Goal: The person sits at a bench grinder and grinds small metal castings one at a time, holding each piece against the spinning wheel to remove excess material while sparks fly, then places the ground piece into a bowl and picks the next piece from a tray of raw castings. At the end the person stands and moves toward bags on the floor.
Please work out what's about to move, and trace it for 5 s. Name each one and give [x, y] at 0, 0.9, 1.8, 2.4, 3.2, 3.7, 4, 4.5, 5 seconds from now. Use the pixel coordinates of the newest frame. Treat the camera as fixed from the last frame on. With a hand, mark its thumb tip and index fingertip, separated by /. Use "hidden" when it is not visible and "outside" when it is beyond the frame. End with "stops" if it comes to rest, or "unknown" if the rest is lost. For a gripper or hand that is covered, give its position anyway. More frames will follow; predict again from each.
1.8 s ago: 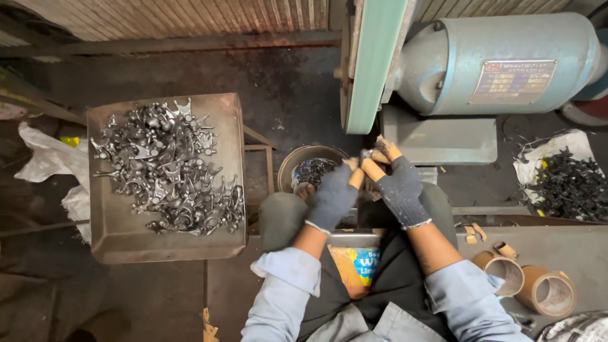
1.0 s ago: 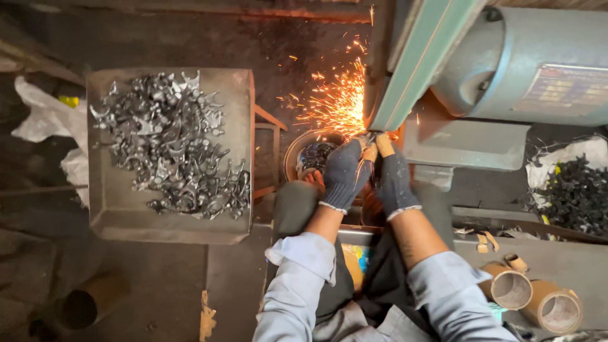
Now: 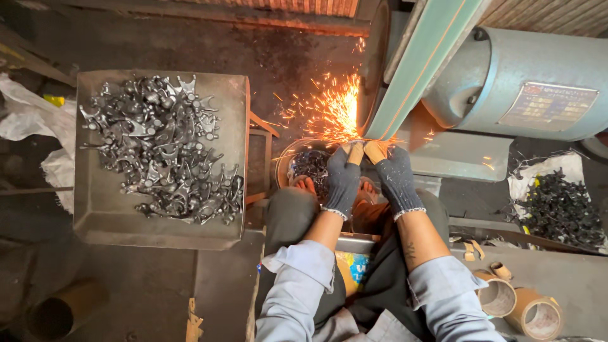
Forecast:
small forked metal casting: [361, 142] [370, 146] [368, 177] [370, 154] [375, 187] [373, 147] [366, 144] [387, 146] [393, 225]
left hand: [357, 146]/[362, 142] [369, 149]/[366, 151] [365, 207]/[365, 172] [375, 168]/[382, 154] [370, 210]/[369, 179] [369, 160]/[373, 164] [362, 148]/[360, 147] [387, 154]/[385, 148] [385, 232]/[385, 218]
right hand: [368, 146]/[364, 147] [379, 147]/[370, 149] [370, 195]/[381, 184] [367, 170]/[361, 156] [371, 205]/[383, 180] [382, 151]/[370, 158] [372, 146]/[363, 152] [399, 148]/[391, 144] [402, 233]/[417, 204]

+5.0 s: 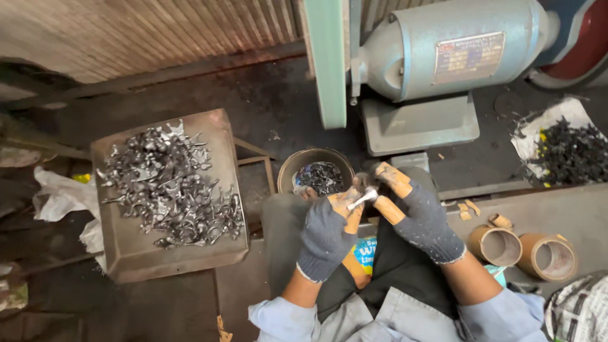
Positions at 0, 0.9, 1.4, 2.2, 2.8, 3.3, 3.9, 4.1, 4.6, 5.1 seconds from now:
small forked metal casting: [363, 198] [347, 146] [347, 156] [355, 140] [324, 165] hidden hidden hidden hidden hidden
small forked metal casting: hidden hidden hidden hidden hidden [326, 167] [331, 134] [329, 136] [341, 132] [351, 140]
left hand: [359, 205]/[354, 193] [353, 158]/[356, 154] [352, 176]/[353, 153] [355, 155]/[358, 161] [254, 154]/[244, 146] [324, 177]/[304, 156] [334, 149]/[328, 149] [337, 142]/[334, 141] [345, 136]/[347, 135] [357, 152]/[353, 140]
right hand: [375, 203]/[377, 173] [349, 171]/[341, 148] [344, 171]/[339, 143] [356, 147]/[350, 146] [368, 136]/[372, 128] [337, 168]/[336, 154] [338, 132]/[325, 135] [337, 133]/[327, 139] [348, 133]/[342, 135] [357, 138]/[358, 122]

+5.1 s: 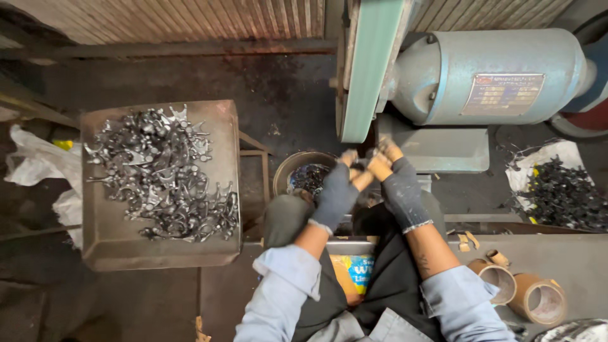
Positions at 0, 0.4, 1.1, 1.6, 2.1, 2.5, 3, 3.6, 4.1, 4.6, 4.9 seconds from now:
small forked metal casting: [364, 160] [342, 148] [352, 151] [355, 147] [349, 150] [354, 152] [362, 150] [364, 165] [360, 171] [362, 191] [351, 155]
left hand: [368, 172]/[365, 159] [346, 164]/[342, 161] [355, 163]/[353, 158] [345, 156]/[358, 153] [347, 154]/[345, 155] [355, 155]/[352, 160] [363, 154]/[361, 154] [369, 184]/[369, 164] [356, 189]/[360, 169] [367, 207]/[368, 180] [350, 151]/[358, 154]
right hand: [372, 160]/[375, 143] [344, 149]/[341, 156] [359, 151]/[345, 151] [349, 150]/[350, 154] [357, 150]/[351, 156] [364, 150]/[358, 157] [373, 153]/[363, 158] [365, 182]/[360, 157] [351, 185]/[355, 157] [373, 202]/[358, 187] [346, 173]/[347, 157]

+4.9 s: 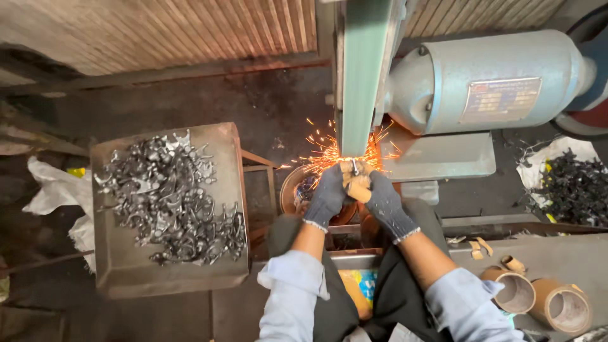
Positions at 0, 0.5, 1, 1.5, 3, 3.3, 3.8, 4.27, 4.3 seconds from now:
small forked metal casting: [354, 167] [355, 186] [348, 165] [366, 158] hidden hidden hidden hidden hidden
small forked metal casting: hidden hidden hidden hidden [346, 162] [344, 168] [356, 160] [366, 173] [367, 175]
left hand: [353, 163]/[361, 165] [364, 210]/[365, 183] [353, 178]/[356, 172] [373, 161]/[382, 165] [344, 176]/[339, 179] [351, 170]/[350, 170] [360, 162]/[362, 160] [372, 185]/[365, 170] [370, 189]/[362, 172]
right hand: [350, 186]/[351, 169] [360, 185]/[345, 186] [352, 163]/[349, 173] [375, 144]/[372, 155] [356, 159]/[340, 162] [353, 166]/[344, 173] [366, 164]/[360, 163] [374, 172]/[379, 152] [369, 176]/[375, 157]

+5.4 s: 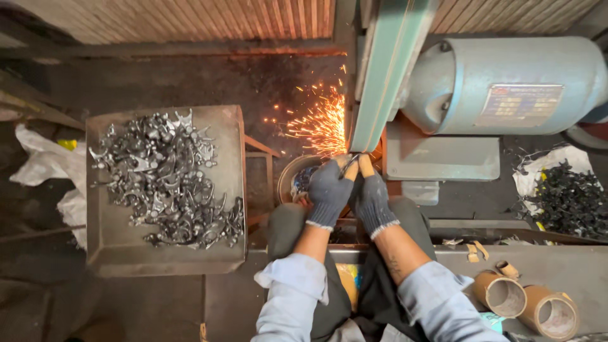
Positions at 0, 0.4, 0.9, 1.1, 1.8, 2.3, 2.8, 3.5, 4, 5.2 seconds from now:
small forked metal casting: [354, 158] [366, 154] [351, 156] [353, 156] [369, 156] [365, 179] [362, 163] [368, 196] [358, 164] [379, 160]
left hand: [354, 166]/[344, 162] [363, 169]/[373, 168] [352, 162]/[352, 158] [352, 161]/[349, 160] [369, 163]/[363, 165] [356, 194]/[359, 168] [366, 168]/[373, 162] [377, 219]/[372, 189] [357, 164]/[362, 164] [378, 174]/[378, 184]
right hand: [365, 155]/[350, 154] [356, 157]/[364, 155] [359, 156]/[353, 164] [362, 157]/[356, 168] [378, 156]/[370, 163] [365, 190]/[366, 182] [355, 172]/[351, 167] [373, 204]/[361, 192] [354, 169]/[348, 162] [386, 166]/[378, 165]

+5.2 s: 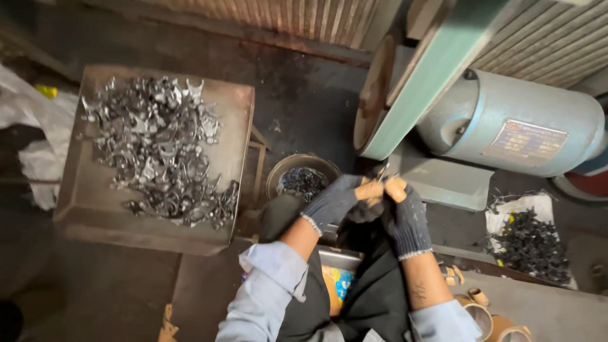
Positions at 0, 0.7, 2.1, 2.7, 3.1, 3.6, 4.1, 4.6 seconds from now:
small forked metal casting: hidden hidden [350, 162] [361, 164] [384, 172] [353, 159] [358, 166] [370, 166]
left hand: [380, 184]/[377, 195] [222, 170]/[223, 168] [356, 167]/[352, 161] [365, 169]/[363, 166] [378, 186]/[377, 173] [353, 173]/[349, 166] [358, 178]/[347, 177] [357, 174]/[369, 176]
right hand: [388, 179]/[380, 176] [358, 208]/[359, 196] [357, 161]/[343, 164] [372, 168]/[362, 169] [398, 175]/[403, 157] [357, 162]/[351, 167] [369, 163]/[357, 165] [366, 176]/[367, 178]

